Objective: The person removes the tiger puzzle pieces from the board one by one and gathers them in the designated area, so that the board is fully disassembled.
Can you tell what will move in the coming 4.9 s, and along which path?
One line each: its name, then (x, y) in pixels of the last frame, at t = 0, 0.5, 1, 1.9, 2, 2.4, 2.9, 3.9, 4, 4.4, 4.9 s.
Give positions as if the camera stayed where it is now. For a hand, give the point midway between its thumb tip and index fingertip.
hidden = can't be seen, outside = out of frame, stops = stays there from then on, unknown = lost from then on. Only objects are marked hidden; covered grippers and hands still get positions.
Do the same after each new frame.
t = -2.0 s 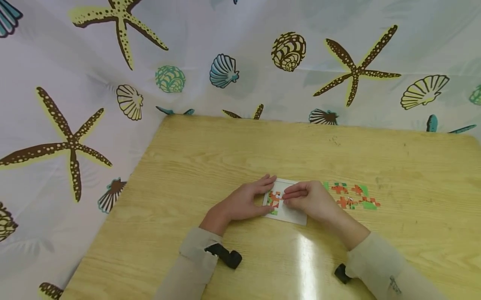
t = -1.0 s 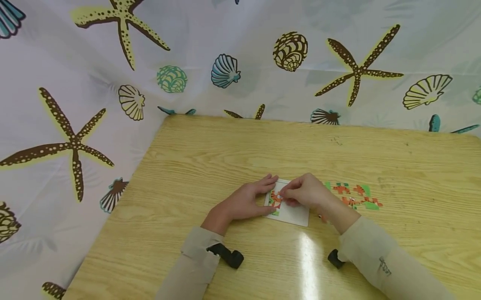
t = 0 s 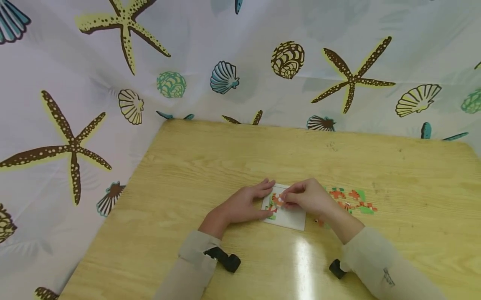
orange and white tiger puzzle piece: (277, 201) (285, 203) (294, 207) (304, 210) (307, 211) (314, 214) (321, 217) (338, 225) (339, 225) (345, 225) (346, 226)
right hand: (266, 192) (273, 195) (281, 198) (290, 202) (293, 203) (299, 205) (307, 206) (321, 213) (323, 213) stops

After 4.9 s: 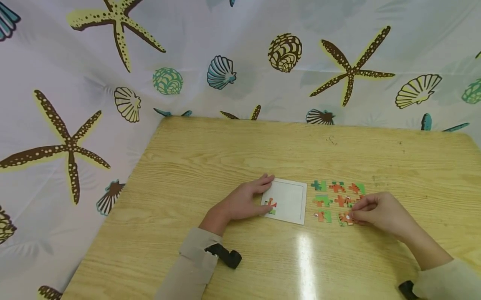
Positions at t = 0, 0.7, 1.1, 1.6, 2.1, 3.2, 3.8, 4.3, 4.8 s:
right hand: (326, 208) (324, 208) (320, 203) (307, 202) (300, 205) (277, 202) (263, 199) (261, 198) (261, 192)

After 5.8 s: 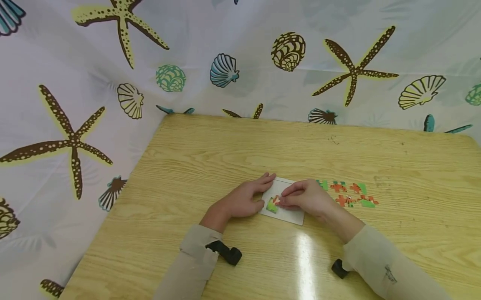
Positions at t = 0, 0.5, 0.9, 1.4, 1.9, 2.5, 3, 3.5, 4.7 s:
green and orange corner puzzle piece: (274, 204) (279, 208) (286, 210) (290, 210) (299, 212) (308, 215) (320, 219) (330, 221) (355, 221)
right hand: (264, 193) (270, 197) (275, 197) (277, 199) (285, 202) (295, 206) (305, 210) (314, 213) (338, 213)

